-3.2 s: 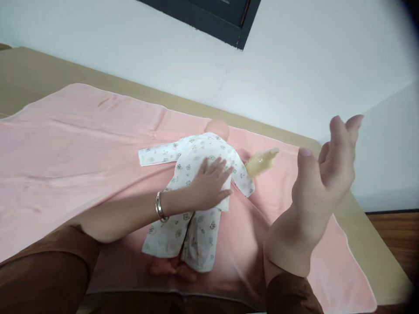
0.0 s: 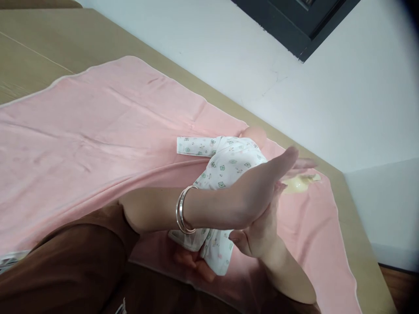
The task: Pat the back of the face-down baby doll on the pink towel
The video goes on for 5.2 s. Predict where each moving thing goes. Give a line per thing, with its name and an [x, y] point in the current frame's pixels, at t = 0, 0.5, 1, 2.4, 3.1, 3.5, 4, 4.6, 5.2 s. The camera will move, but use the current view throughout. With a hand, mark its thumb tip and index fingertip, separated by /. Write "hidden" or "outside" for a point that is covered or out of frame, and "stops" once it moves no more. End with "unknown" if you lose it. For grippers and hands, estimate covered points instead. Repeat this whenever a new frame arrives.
right hand: [225, 231]/[266, 204] [243, 195]/[244, 167] [246, 167]/[247, 151] [243, 168]/[245, 151] [245, 165]/[247, 149] [240, 171]/[244, 154] [247, 169]/[251, 156] [243, 171]/[243, 156] [244, 166]/[246, 151]

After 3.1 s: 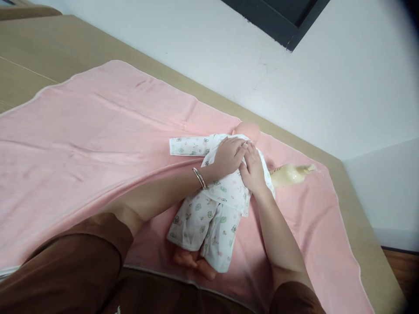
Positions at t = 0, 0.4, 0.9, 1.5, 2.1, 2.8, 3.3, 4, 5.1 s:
left hand: [244, 144]/[249, 146] [239, 148]/[241, 133] [238, 149]/[241, 137] [238, 150]/[241, 140] [239, 149]/[242, 140] [237, 151]/[242, 141] [237, 151]/[241, 141] [237, 151]/[241, 141] [238, 150]/[244, 143]
right hand: [240, 161]/[240, 145] [235, 168]/[237, 150] [241, 164]/[245, 151] [238, 167]/[237, 152] [238, 163]/[239, 147] [238, 166]/[240, 149] [236, 166]/[245, 151] [236, 167]/[242, 149] [239, 162]/[242, 145]

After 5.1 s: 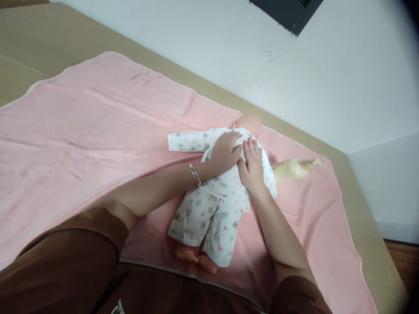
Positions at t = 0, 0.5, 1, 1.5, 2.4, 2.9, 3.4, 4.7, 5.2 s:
left hand: [239, 145]/[245, 137] [239, 145]/[244, 137] [239, 145]/[244, 137] [240, 137]/[244, 134] [239, 139]/[243, 135] [242, 147]/[246, 139] [295, 208]/[288, 209] [289, 132]/[325, 140] unknown
right hand: [240, 157]/[242, 139] [240, 157]/[242, 139] [240, 157]/[243, 139] [241, 158]/[244, 141] [238, 160]/[240, 143] [253, 178]/[250, 152] [323, 169]/[325, 146] [233, 244]/[267, 207] [236, 253]/[240, 219]

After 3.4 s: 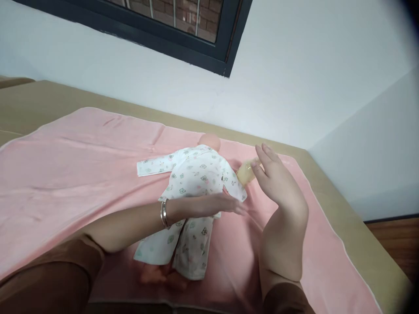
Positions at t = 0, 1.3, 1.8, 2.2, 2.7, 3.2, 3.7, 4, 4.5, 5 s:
baby doll in white patterned pajamas: [190, 194] [190, 194] [190, 194] [190, 194] [192, 200] stops
left hand: [240, 198]/[242, 203] [194, 139]/[227, 140] unknown
right hand: [252, 161]/[254, 145] [170, 233]/[171, 188] [187, 250]/[178, 212] [199, 183]/[198, 157] [191, 181]/[189, 174] [196, 175]/[204, 159] [204, 164]/[202, 155] [201, 170]/[205, 157] [203, 166]/[207, 153] [206, 161]/[212, 154]

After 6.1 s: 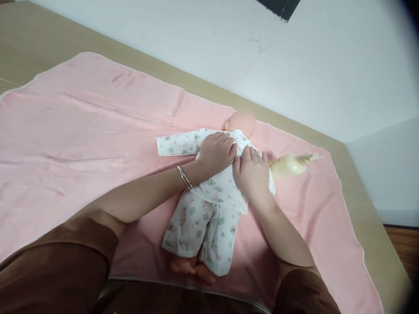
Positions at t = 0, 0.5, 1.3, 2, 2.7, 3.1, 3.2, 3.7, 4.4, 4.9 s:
left hand: [233, 144]/[232, 144] [232, 144]/[231, 135] [233, 145]/[238, 135] [234, 146]/[236, 141] [235, 147]/[238, 142] [232, 145]/[232, 136] [232, 145]/[233, 135] [232, 145]/[233, 135] [232, 145]/[233, 135] [231, 145]/[232, 138]
right hand: [238, 156]/[245, 146] [243, 148]/[242, 141] [242, 150]/[245, 138] [239, 152]/[244, 138] [239, 153]/[244, 141] [239, 152]/[245, 139] [239, 152]/[245, 138] [239, 152]/[244, 138] [239, 152]/[244, 138] [240, 156]/[243, 143]

